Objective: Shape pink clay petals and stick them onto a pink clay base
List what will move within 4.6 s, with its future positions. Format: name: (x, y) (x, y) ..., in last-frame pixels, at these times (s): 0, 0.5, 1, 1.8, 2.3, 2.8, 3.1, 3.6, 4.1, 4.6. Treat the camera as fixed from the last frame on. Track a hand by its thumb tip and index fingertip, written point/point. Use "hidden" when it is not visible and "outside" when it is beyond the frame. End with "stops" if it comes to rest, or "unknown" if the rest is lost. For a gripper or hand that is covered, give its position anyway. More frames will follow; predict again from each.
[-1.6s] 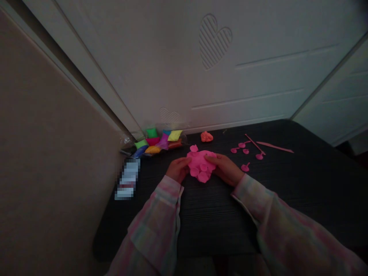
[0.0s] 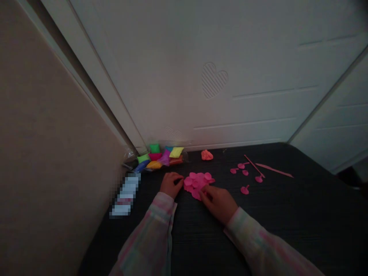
left hand: (182, 181)/(184, 179) (183, 182)/(183, 180) (183, 181)/(184, 178) (185, 186)/(185, 179) (187, 191)/(185, 179) (189, 190)/(185, 178) (189, 191)/(185, 179) (189, 190)/(185, 179) (188, 189)/(186, 180) (184, 189)/(179, 177)
right hand: (201, 192)/(201, 197) (198, 196)/(199, 200) (197, 198)/(198, 200) (197, 200)/(194, 195) (195, 200)/(190, 195) (197, 199)/(191, 194) (196, 200)/(192, 194) (196, 200)/(191, 193) (197, 199)/(192, 194) (200, 201)/(195, 193)

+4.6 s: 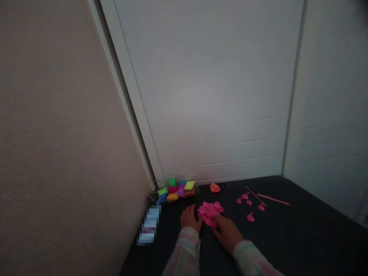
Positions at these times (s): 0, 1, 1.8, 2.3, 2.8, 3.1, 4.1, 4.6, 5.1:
left hand: (200, 216)/(194, 206) (213, 224)/(214, 225) (215, 232)/(217, 229) (216, 240)/(217, 227) (218, 238)/(217, 226) (218, 239)/(216, 226) (218, 238)/(215, 229) (217, 238)/(215, 231) (216, 237)/(215, 233)
right hand: (214, 225)/(210, 219) (220, 223)/(215, 225) (220, 228)/(216, 231) (223, 237)/(216, 229) (222, 237)/(214, 228) (224, 237)/(215, 224) stops

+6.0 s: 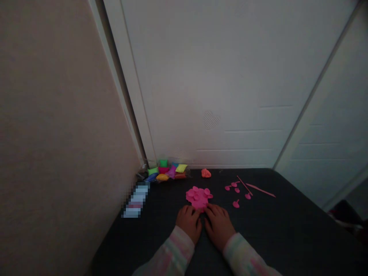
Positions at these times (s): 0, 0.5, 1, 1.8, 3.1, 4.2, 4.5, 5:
pink clay petal with stem: (236, 204) (236, 204) (236, 204) (235, 205) (204, 196) (202, 199) stops
left hand: (198, 220)/(202, 211) (198, 219)/(203, 213) (190, 210)/(191, 205) (187, 193)/(188, 193) (202, 200)/(200, 194) (202, 203)/(201, 198) (201, 201)/(201, 196) (203, 203)/(201, 199)
right hand: (208, 219)/(203, 210) (208, 219)/(202, 213) (211, 215)/(205, 208) (237, 202)/(237, 205) (207, 198)/(206, 196) (206, 201)/(204, 199) stops

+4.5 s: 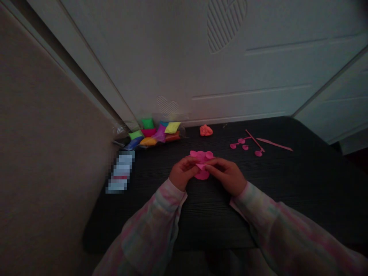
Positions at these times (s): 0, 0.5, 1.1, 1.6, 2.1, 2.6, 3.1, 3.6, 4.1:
pink clay petal with stem: (201, 166) (202, 167) (202, 169) (202, 169) (201, 166) (201, 168) (215, 154) (209, 165) (222, 153)
left hand: (200, 169)/(199, 162) (203, 171)/(200, 165) (204, 172)/(201, 167) (204, 172)/(200, 167) (200, 167)/(197, 163) (201, 167)/(197, 166) (189, 160)/(187, 155) (196, 162)/(195, 153) (195, 161)/(194, 158)
right hand: (206, 169)/(204, 168) (206, 170)/(204, 168) (205, 171)/(203, 169) (205, 170)/(204, 171) (207, 170)/(204, 167) (206, 173)/(204, 172) (213, 160)/(211, 158) (210, 170)/(211, 172) (224, 157)/(226, 160)

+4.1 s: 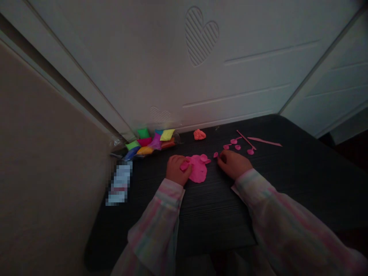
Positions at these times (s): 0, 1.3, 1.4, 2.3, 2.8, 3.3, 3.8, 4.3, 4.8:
left hand: (191, 165)/(190, 163) (180, 160)/(186, 154) (180, 160)/(186, 154) (184, 163)/(187, 157) (184, 163)/(186, 158) (184, 164)/(185, 155) (185, 165)/(189, 160) (185, 163)/(186, 155) (186, 165)/(185, 155)
right hand: (219, 159)/(221, 161) (198, 178)/(192, 174) (198, 178)/(192, 173) (195, 176)/(189, 165) (195, 175)/(189, 165) (196, 176)/(189, 166) (196, 175)/(190, 167) (217, 150)/(215, 147) (215, 155)/(217, 155)

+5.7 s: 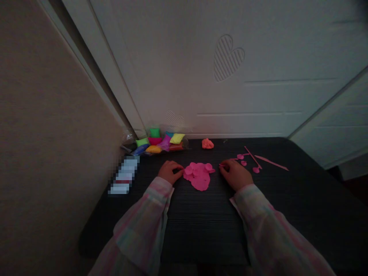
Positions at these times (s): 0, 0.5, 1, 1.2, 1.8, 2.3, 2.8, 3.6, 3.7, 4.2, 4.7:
pink clay petal with stem: (221, 166) (221, 166) (221, 164) (220, 159) (197, 179) (199, 177) (199, 180) (200, 179) (200, 180) (199, 180) hidden
left hand: (183, 172)/(185, 169) (186, 171)/(185, 168) (185, 173)/(187, 170) (185, 173)/(188, 170) (184, 170)/(186, 167) (184, 174)/(185, 172) (196, 180)/(194, 180) (194, 180)/(194, 177) stops
right hand: (221, 167)/(221, 166) (221, 167)/(221, 166) (220, 166)/(221, 166) (220, 162)/(221, 159) (202, 184)/(198, 180) (203, 182)/(200, 177) (204, 183)/(199, 178) (205, 186)/(200, 186) (205, 187)/(200, 187) (204, 189)/(199, 188) (216, 173)/(212, 171)

